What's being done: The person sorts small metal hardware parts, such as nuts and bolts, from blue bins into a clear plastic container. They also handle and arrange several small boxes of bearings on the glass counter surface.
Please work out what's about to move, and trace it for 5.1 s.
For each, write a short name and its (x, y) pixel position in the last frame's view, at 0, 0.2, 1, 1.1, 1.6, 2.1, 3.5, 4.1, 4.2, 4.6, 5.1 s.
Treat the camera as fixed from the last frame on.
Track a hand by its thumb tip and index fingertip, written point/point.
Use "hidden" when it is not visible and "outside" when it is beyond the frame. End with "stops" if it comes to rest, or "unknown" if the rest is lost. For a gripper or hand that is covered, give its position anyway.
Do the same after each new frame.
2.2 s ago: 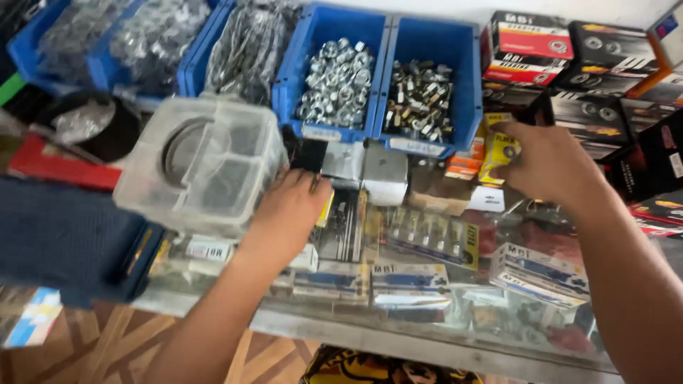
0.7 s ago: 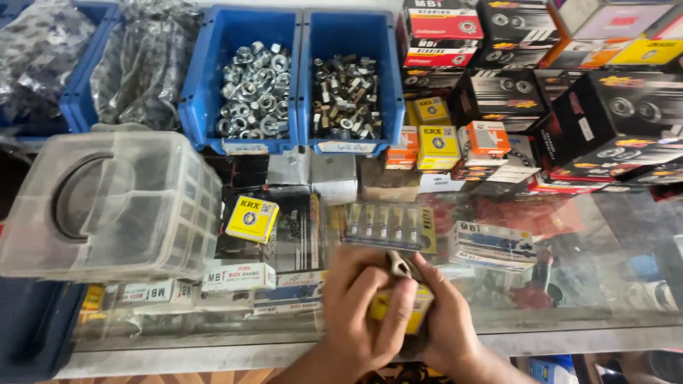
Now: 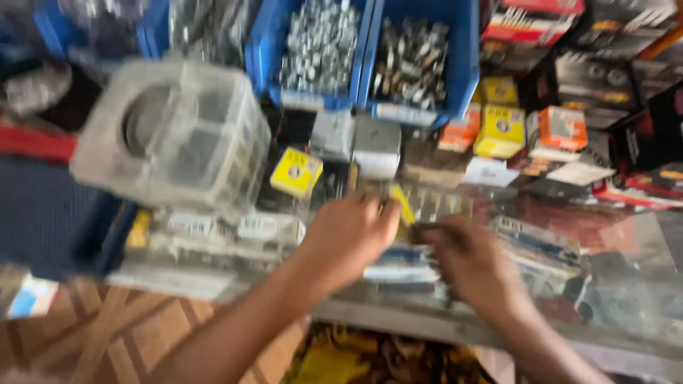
dark wiping cloth: (429, 233) (462, 249) (522, 158) (507, 152) (494, 146) (459, 299) (452, 237) (399, 252) (404, 230) (450, 204) (400, 281)
yellow KRX bearing box: (401, 205) (417, 208) (305, 181) (304, 180) (309, 179) (290, 170) stops
yellow KRX bearing box: (501, 130) (501, 130) (501, 130) (501, 130) (489, 125) (431, 282) (396, 245) (381, 250) (388, 249) (381, 236) (353, 215)
left hand: (376, 219)/(387, 203) (384, 229)/(385, 204) (284, 176)/(305, 156) (279, 182)/(300, 158) (286, 195)/(293, 170) (369, 231)/(404, 208) (393, 266)/(388, 218) (384, 282)/(385, 233) (385, 283)/(386, 232) (383, 270)/(374, 210) (363, 242)/(341, 188)
right hand: (433, 242)/(427, 238) (445, 253)/(447, 247) (515, 167)/(526, 132) (512, 163)/(530, 109) (509, 154)/(506, 117) (462, 311)/(422, 234) (470, 264)/(462, 236) (410, 261)/(400, 252) (409, 260)/(403, 250) (455, 209)/(455, 171) (402, 268)/(406, 274)

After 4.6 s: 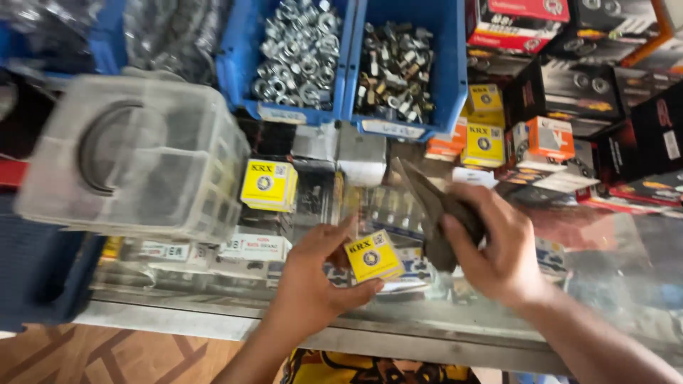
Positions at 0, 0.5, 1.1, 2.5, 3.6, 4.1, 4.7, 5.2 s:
dark wiping cloth: (443, 219) (395, 303) (434, 237) (477, 190) (444, 241) (428, 225) (453, 235) (436, 265)
yellow KRX bearing box: (372, 257) (348, 253) (284, 177) (282, 198) stops
yellow KRX bearing box: (483, 144) (483, 144) (483, 144) (483, 144) (412, 245) (409, 244) (431, 244) (429, 253)
left hand: (374, 289)/(363, 225) (355, 268)/(329, 210) (252, 211)/(271, 145) (318, 249)/(343, 160) (418, 270)/(425, 182) (418, 270)/(426, 180) (427, 266)/(438, 213) (427, 268)/(449, 233)
right hand: (449, 223)/(448, 184) (396, 289)/(400, 294) (423, 230)/(430, 236) (467, 191)/(474, 169) (453, 265)/(442, 242) (417, 237)/(418, 215) (438, 245)/(425, 234) (423, 258)/(423, 256)

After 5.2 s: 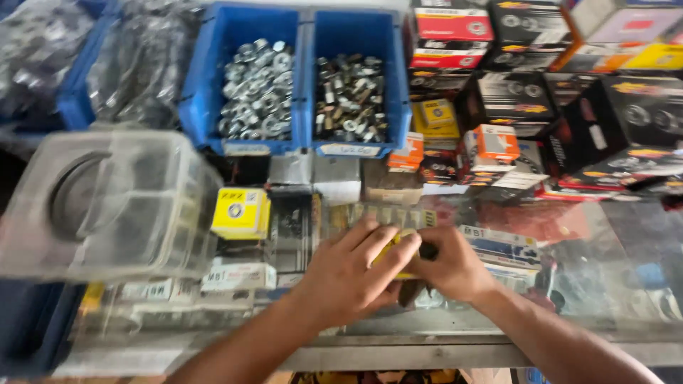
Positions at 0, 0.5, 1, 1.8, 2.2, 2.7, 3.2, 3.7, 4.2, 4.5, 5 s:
dark wiping cloth: (418, 269) (411, 271) (403, 277) (401, 281) (400, 279) (406, 267) (426, 149) (393, 252) (402, 210) (415, 247) (459, 191)
yellow KRX bearing box: (397, 254) (260, 199) (258, 205) (258, 205) (260, 205) (260, 206) (245, 200) stops
orange and white bearing box: (407, 150) (407, 150) (407, 150) (407, 150) (407, 150) (407, 150) (410, 154) (374, 257) (386, 248) (391, 271) (262, 282)
left hand: (400, 269)/(412, 234) (240, 224)/(245, 190) (232, 222)/(251, 186) (248, 232)/(249, 191) (251, 231)/(249, 194) (270, 235)/(277, 160) (390, 306)/(398, 286) (372, 217)/(387, 248) (383, 234)/(386, 221) (378, 242)/(381, 230) (263, 290)/(234, 267)
right hand: (404, 263)/(406, 261) (401, 260)/(404, 277) (391, 270)/(400, 287) (391, 274)/(405, 286) (388, 272)/(398, 286) (395, 258)/(400, 245) (419, 166)/(430, 124) (376, 252)/(379, 217) (398, 236)/(396, 207) (387, 258)/(397, 249) (444, 199)/(440, 181)

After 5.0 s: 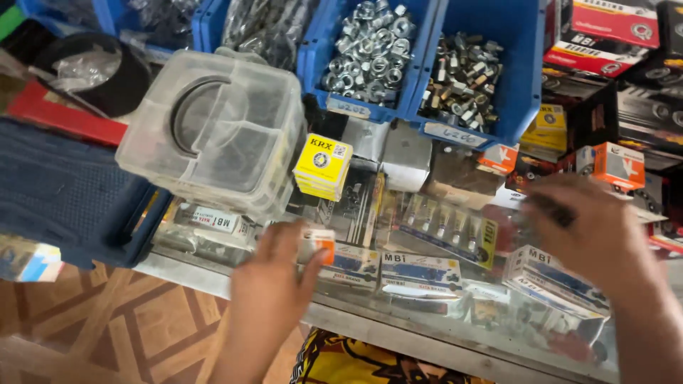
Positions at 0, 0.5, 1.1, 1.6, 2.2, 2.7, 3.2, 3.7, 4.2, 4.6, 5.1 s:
dark wiping cloth: (550, 208) (527, 177) (509, 178) (509, 210) (448, 223) (475, 211) (474, 233) (457, 254) (450, 260) stops
orange and white bearing box: (317, 246) (303, 220) (308, 209) (305, 206) (305, 206) (305, 206) (305, 206) (305, 206) (305, 206) (305, 206) hidden
orange and white bearing box: (498, 158) (498, 158) (492, 165) (437, 255) (428, 239) (437, 236) (451, 228) (382, 215) (299, 236) (292, 241) (308, 209)
left hand: (321, 255)/(299, 225) (292, 254)/(308, 230) (294, 239)/(307, 218) (430, 284)/(416, 234) (443, 262)/(423, 229) (445, 261)/(436, 227) (461, 245)/(450, 214) (365, 241)/(381, 194) (300, 240)/(304, 219) (309, 259)/(278, 253) (320, 224)/(297, 229)
right hand: (529, 212)/(528, 193) (505, 186)/(521, 142) (499, 193)/(502, 156) (483, 216)/(482, 203) (437, 228)/(440, 204) (467, 212)/(471, 197) (442, 236)/(457, 243) (449, 240)/(465, 262) (438, 247)/(458, 266) stops

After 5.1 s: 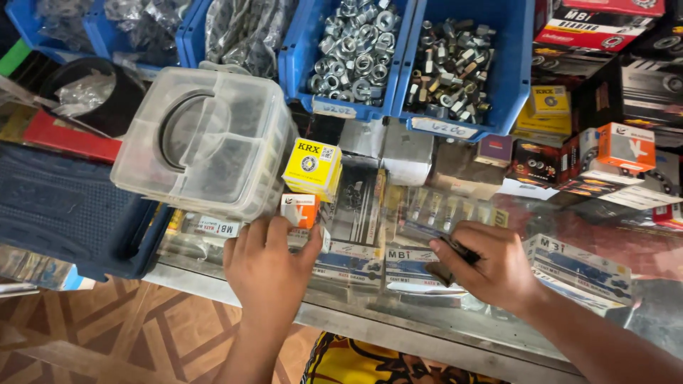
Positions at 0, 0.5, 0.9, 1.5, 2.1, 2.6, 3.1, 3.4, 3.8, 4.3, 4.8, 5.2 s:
dark wiping cloth: (450, 257) (463, 246) (649, 151) (480, 228) (431, 217) (474, 235) (464, 245) (454, 247) (447, 248) (444, 246) (487, 223) (580, 166)
orange and white bearing box: (626, 147) (626, 147) (634, 130) (442, 226) (424, 232) (441, 216) (435, 249) (322, 241) (297, 213) (296, 204) stops
grey Koyo bearing box: (602, 165) (602, 165) (602, 165) (602, 165) (602, 165) (602, 165) (602, 165) (602, 165) (602, 165) (602, 165) (602, 165) (599, 144)
left hand: (313, 226)/(290, 232) (310, 226)/(289, 215) (348, 225)/(341, 217) (441, 251)/(438, 200) (427, 246)/(432, 167) (435, 236)/(450, 188) (440, 267)/(443, 219) (330, 260)/(336, 218) (313, 240)/(319, 213) (299, 232)/(301, 215) (373, 248)/(370, 230) (436, 245)/(433, 237)
right hand: (437, 244)/(459, 261) (454, 230)/(477, 246) (618, 146)/(659, 123) (454, 229)/(473, 209) (434, 225)/(430, 219) (461, 220)/(457, 224) (448, 249)/(458, 254) (444, 248)/(450, 260) (441, 253)/(449, 263) (437, 253)/(450, 264) (485, 214)/(487, 201) (555, 181)/(603, 142)

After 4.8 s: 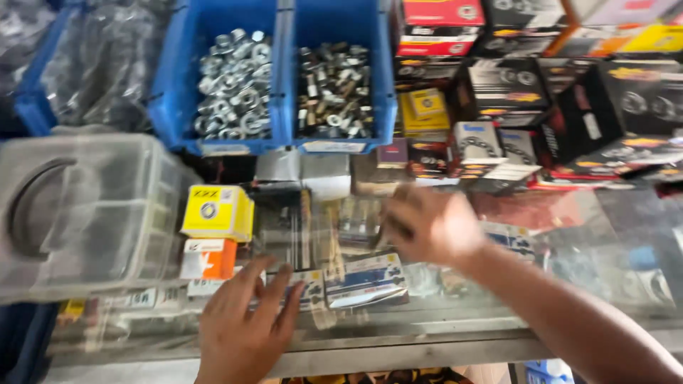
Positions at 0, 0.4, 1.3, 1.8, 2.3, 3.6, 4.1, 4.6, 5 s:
dark wiping cloth: (396, 226) (459, 156) (361, 250) (383, 232) (410, 234) (389, 244) (505, 164) (492, 237) (466, 256)
grey Koyo bearing box: (478, 144) (463, 136) (340, 269) (364, 273) (351, 266) (280, 215) (262, 219) stops
grey Koyo bearing box: (516, 154) (516, 154) (516, 154) (516, 154) (516, 154) (516, 154) (503, 139) (498, 191) (456, 223)
left hand: (295, 283)/(285, 267) (346, 266)/(341, 260) (363, 281)/(334, 203) (375, 298)/(368, 266) (365, 273)/(370, 243) (261, 238)/(279, 193) (339, 244)/(338, 245) (357, 277)/(351, 277) (367, 293)/(365, 253)
right hand: (393, 219)/(390, 207) (444, 173)/(469, 132) (369, 283)/(340, 242) (401, 227)/(371, 228) (394, 243)/(395, 239) (370, 257)/(373, 251) (492, 170)/(504, 126) (500, 220)/(492, 211) (455, 265)/(450, 230)

